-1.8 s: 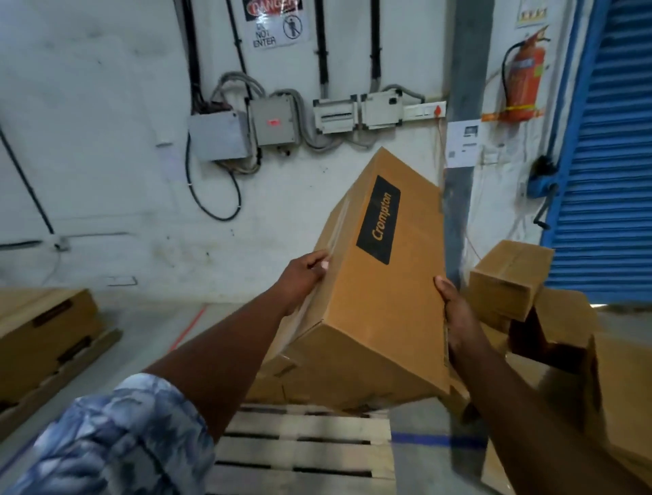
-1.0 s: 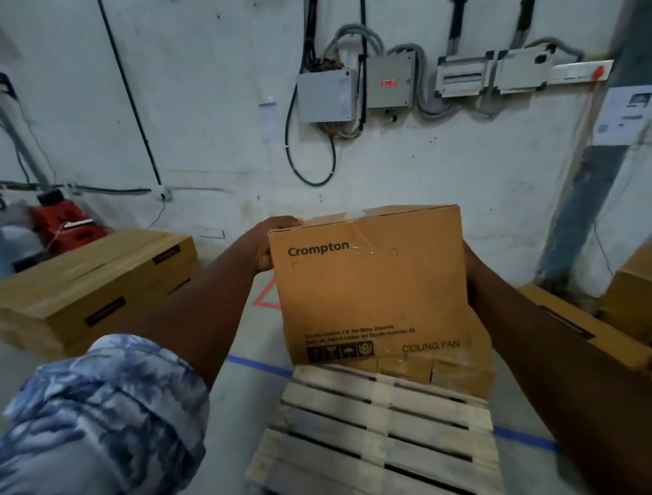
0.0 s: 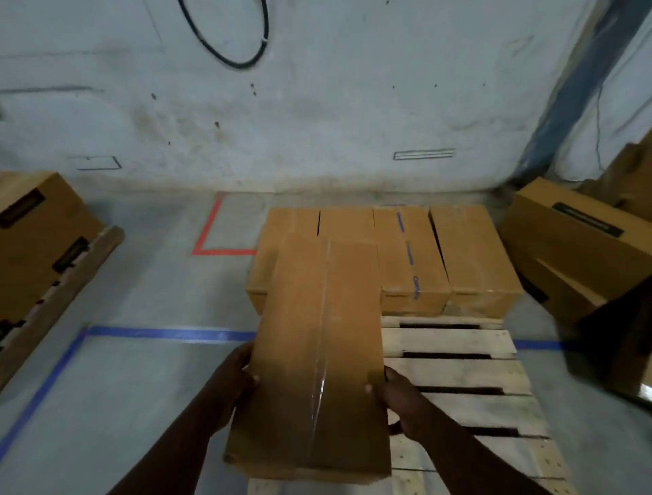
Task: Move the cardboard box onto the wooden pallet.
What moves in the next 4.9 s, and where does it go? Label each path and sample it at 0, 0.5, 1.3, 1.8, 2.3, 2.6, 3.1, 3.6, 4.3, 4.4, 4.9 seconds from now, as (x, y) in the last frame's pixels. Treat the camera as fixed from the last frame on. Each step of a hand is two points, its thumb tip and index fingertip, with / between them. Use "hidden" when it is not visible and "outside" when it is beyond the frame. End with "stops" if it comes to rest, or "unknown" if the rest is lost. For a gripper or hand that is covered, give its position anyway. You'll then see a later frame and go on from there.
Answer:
brown cardboard box with clear tape: (318, 352) (289, 386) (270, 383) (269, 380) (268, 372) (264, 381) stops
left hand: (262, 380)/(268, 345) (240, 422)/(242, 395) (219, 420)/(222, 390) (218, 417)/(219, 387) (226, 417)/(230, 396) (228, 423)/(218, 411) (291, 404)/(288, 411) outside outside outside outside
right hand: (366, 389)/(364, 375) (320, 415)/(323, 398) (289, 410)/(301, 389) (284, 409)/(298, 390) (292, 408)/(306, 394) (308, 409)/(321, 404) (403, 465)/(408, 477) unknown

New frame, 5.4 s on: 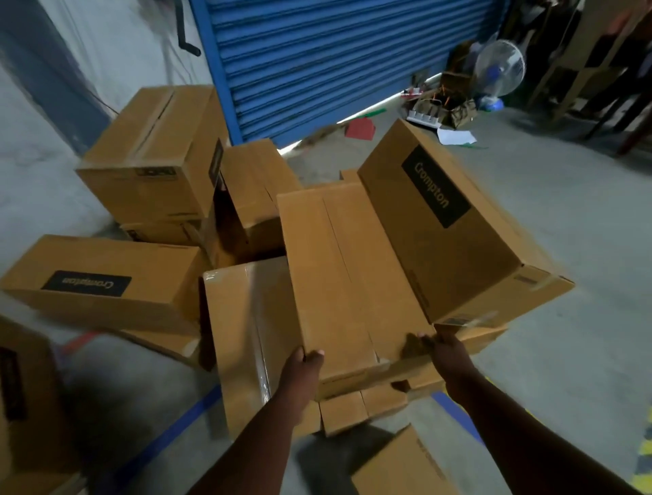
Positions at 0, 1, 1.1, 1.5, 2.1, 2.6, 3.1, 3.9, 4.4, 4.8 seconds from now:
brown Crompton cardboard box: (348, 281) (265, 171) (224, 139) hidden hidden hidden hidden hidden hidden hidden
left hand: (322, 350)/(310, 349) (111, 277)/(107, 248) outside unknown
right hand: (416, 334)/(418, 338) (347, 252)/(347, 251) (309, 239)/(319, 238) unknown

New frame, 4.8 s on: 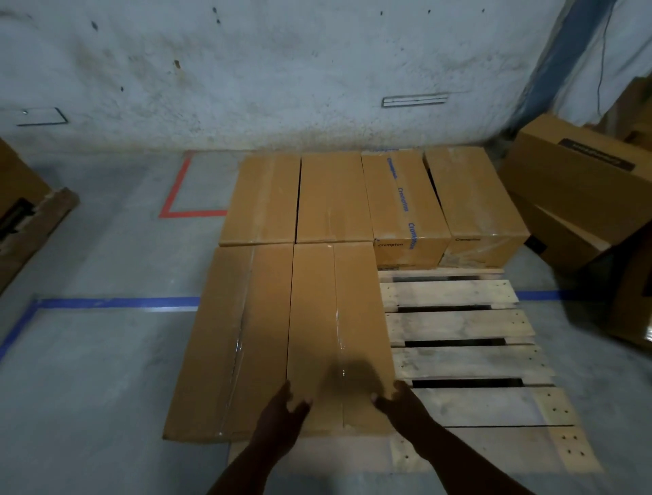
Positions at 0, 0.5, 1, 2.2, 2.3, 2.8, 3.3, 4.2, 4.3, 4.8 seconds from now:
left hand: (311, 400)/(288, 380) (300, 367)/(299, 402) outside outside outside outside outside outside unknown
right hand: (369, 397)/(389, 383) (463, 427)/(474, 438) outside unknown

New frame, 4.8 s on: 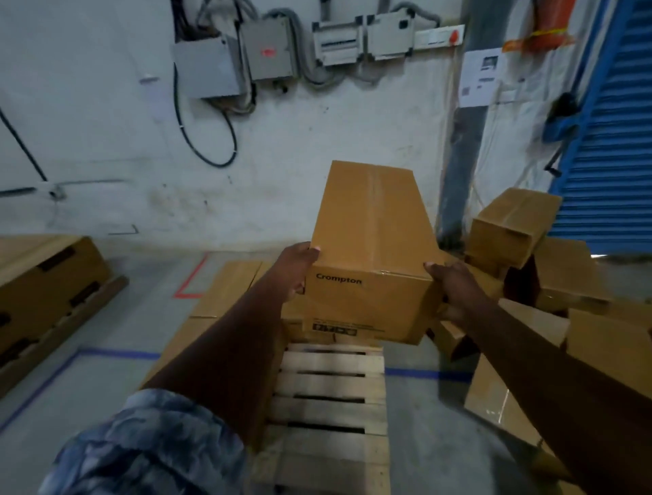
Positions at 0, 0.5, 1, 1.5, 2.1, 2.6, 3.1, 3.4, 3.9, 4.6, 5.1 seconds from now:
brown Crompton cardboard box: (373, 250) (318, 304) (307, 351) (310, 370) (303, 382) (298, 389) (289, 384) stops
left hand: (318, 248)/(324, 251) (262, 311)/(266, 316) (254, 368)/(255, 360) (245, 418)/(250, 403) (242, 423)/(248, 415) (253, 424)/(250, 414) (253, 342)/(249, 342) (311, 335)/(311, 336) (520, 424)/(509, 420) outside outside
right hand: (424, 260)/(433, 263) (343, 316)/(348, 316) (315, 371)/(322, 367) (309, 420)/(313, 410) (306, 425)/(310, 417) (297, 426)/(299, 413) (291, 353)/(301, 355) (333, 355)/(344, 362) outside outside outside

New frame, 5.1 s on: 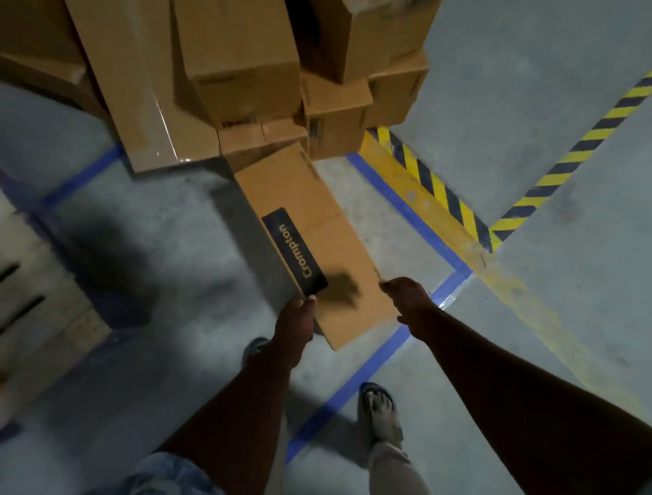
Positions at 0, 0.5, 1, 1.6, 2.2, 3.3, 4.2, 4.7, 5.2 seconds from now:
cardboard box with blue-lettered tape: (311, 245) (306, 248) (312, 283) outside hidden hidden outside outside outside
left hand: (314, 296)/(313, 312) (329, 335)/(329, 332) (259, 315)/(272, 318) unknown
right hand: (381, 283)/(389, 296) (375, 301)/(378, 303) (352, 267)/(357, 274) unknown

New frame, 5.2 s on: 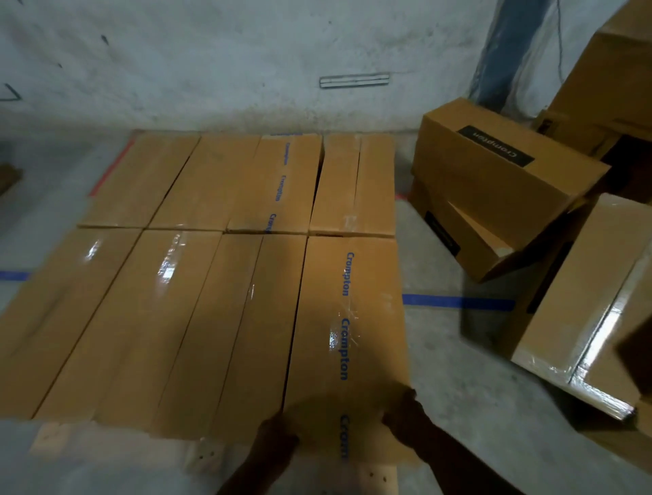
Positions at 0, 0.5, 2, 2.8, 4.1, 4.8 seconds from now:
cardboard box with blue-lettered tape: (348, 342) (338, 337) (342, 332) (343, 341) (343, 323) (343, 323)
left hand: (301, 424)/(304, 401) (245, 375)/(229, 384) (355, 282)/(305, 273) (361, 286)/(308, 288) (358, 274)/(317, 291) (367, 288)/(317, 295)
right hand: (379, 413)/(410, 388) (348, 365)/(367, 348) (340, 232)/(338, 204) (340, 249)/(338, 216) (282, 239)/(276, 210) (343, 224)/(345, 199)

